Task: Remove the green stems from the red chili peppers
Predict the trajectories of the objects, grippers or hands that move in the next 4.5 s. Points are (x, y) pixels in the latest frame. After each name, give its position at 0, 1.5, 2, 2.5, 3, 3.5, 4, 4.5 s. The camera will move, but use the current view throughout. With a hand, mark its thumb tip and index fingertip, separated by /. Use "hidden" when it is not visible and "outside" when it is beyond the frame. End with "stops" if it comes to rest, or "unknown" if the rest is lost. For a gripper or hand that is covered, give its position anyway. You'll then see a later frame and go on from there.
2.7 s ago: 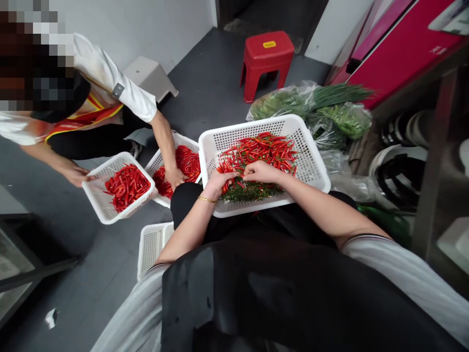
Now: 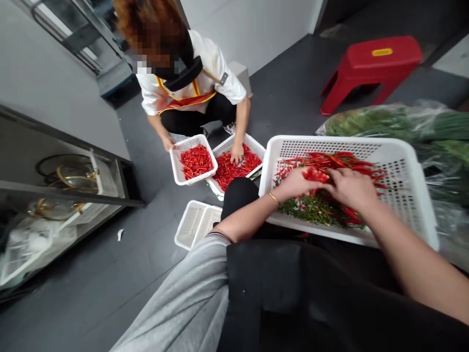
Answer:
handful of red chili peppers: (315, 176) (326, 197) (304, 190) (305, 188) (309, 190) (307, 185) (285, 175) (287, 171)
left hand: (318, 185)/(316, 183) (352, 204)/(340, 201) (324, 188)/(320, 186) (322, 183)/(318, 186) (330, 182)/(312, 184) (325, 170)/(313, 177) (304, 170)/(297, 169) (302, 162)/(297, 168)
right hand: (317, 181)/(322, 174) (339, 184)/(337, 186) (335, 205)/(334, 205) (346, 203)/(347, 200) (319, 197)/(324, 196) (319, 188)/(319, 197) (303, 185)/(304, 188) (301, 176)/(309, 178)

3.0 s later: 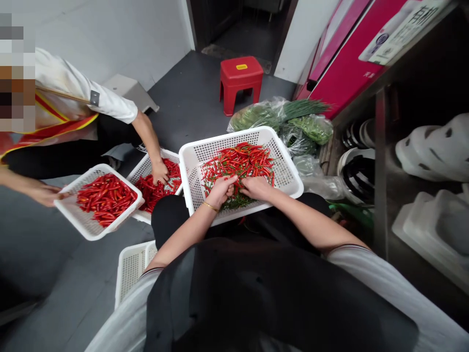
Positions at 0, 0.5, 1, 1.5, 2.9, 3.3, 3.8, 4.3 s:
handful of red chili peppers: (230, 188) (225, 185) (205, 185) (204, 181) (224, 186) (224, 182) (208, 177) (203, 179)
left hand: (240, 176)/(231, 182) (231, 168)/(227, 177) (217, 174)/(213, 175) (212, 169)/(212, 174) (236, 177)/(227, 183) (231, 180)/(230, 183) (220, 171)/(213, 177) (213, 169)/(207, 174)
right hand: (242, 189)/(246, 186) (236, 183)/(240, 190) (228, 184)/(230, 186) (225, 177)/(233, 176) (236, 188)/(241, 189) (247, 162)/(249, 160) (234, 181)/(234, 168) (242, 170)/(248, 173)

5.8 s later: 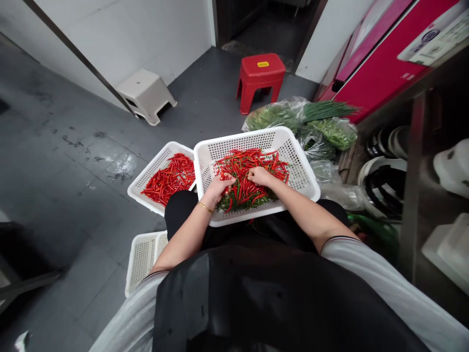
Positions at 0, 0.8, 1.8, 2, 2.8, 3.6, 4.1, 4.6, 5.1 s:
handful of red chili peppers: (225, 182) (237, 180) (238, 188) (232, 187) (230, 184) (213, 190) (233, 192) (235, 188) (226, 198)
left hand: (239, 179)/(231, 181) (251, 187)/(244, 185) (247, 192)/(244, 192) (242, 191)/(240, 189) (243, 193)/(236, 190) (222, 181)/(218, 182) (243, 186)/(240, 185) (245, 194)/(239, 190) (240, 191)/(235, 185)
right hand: (250, 178)/(250, 178) (254, 180)/(254, 183) (247, 186)/(251, 190) (245, 183)/(250, 188) (235, 178)/(241, 180) (238, 188)/(236, 188) (242, 176)/(243, 176) (247, 188)/(249, 191) (258, 188)/(258, 187)

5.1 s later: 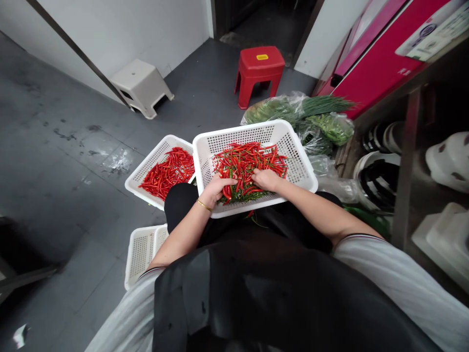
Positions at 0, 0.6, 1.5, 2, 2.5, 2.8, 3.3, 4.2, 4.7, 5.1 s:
handful of red chili peppers: (226, 190) (235, 187) (224, 193) (232, 200) (215, 206) (211, 187) (219, 189) (219, 181) (217, 186) hidden
left hand: (240, 182)/(235, 176) (249, 184)/(248, 181) (240, 183)/(234, 184) (245, 193)/(243, 190) (217, 184)/(215, 178) (221, 178)/(219, 174) (230, 180)/(227, 177) (232, 177)/(231, 171) (226, 176)/(223, 174) (179, 166)/(168, 156)
right hand: (257, 181)/(257, 180) (242, 173)/(249, 181) (258, 184)/(262, 185) unknown

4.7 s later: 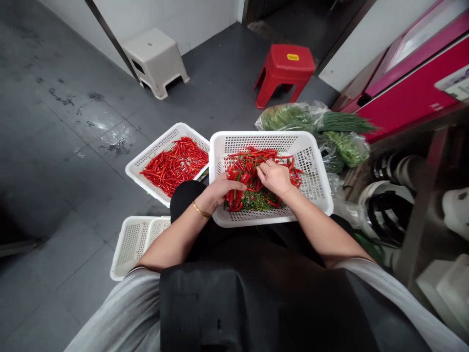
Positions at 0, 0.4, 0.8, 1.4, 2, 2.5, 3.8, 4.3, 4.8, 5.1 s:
handful of red chili peppers: hidden hidden hidden (241, 180) (242, 189) (248, 173) (223, 185) (235, 185) (236, 193) (247, 197)
left hand: (246, 185)/(242, 180) (191, 160)/(180, 147) (252, 180)/(252, 176) (247, 182)/(247, 181) (248, 187)/(243, 187) (253, 173)/(253, 174) (229, 173)/(231, 176) (247, 179)/(244, 185) (250, 179)/(244, 185) (257, 189)/(251, 194)
right hand: (258, 172)/(262, 176) (256, 166)/(259, 170) (257, 167)/(257, 171) (253, 168)/(255, 171) (249, 179)/(254, 182) (252, 165)/(255, 169) (246, 202)/(242, 202) (250, 182)/(246, 180) (251, 182)/(248, 180) (261, 194)/(260, 195)

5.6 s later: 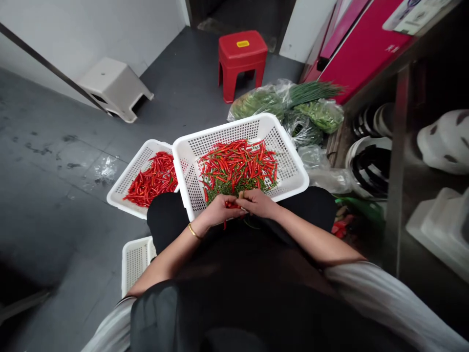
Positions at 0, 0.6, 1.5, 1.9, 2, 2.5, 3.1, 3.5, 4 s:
handful of red chili peppers: (229, 205) (209, 196) (217, 205) (195, 209) (196, 209) (201, 216) (205, 209) (212, 215) (208, 208)
left hand: (246, 215)/(240, 213) (220, 183)/(219, 184) (228, 209)/(232, 209) (203, 211)/(208, 215) (207, 208)/(210, 214) (207, 214)/(214, 215) (212, 200)/(212, 209) (222, 210)/(226, 212) (216, 200)/(217, 206)
right hand: (234, 202)/(243, 208) (235, 177)/(237, 178) (227, 200)/(234, 203) (201, 204)/(212, 206) (202, 204)/(217, 203) (213, 188)/(210, 184) (207, 186)/(209, 190) (206, 184)/(208, 185) (219, 193)/(222, 199)

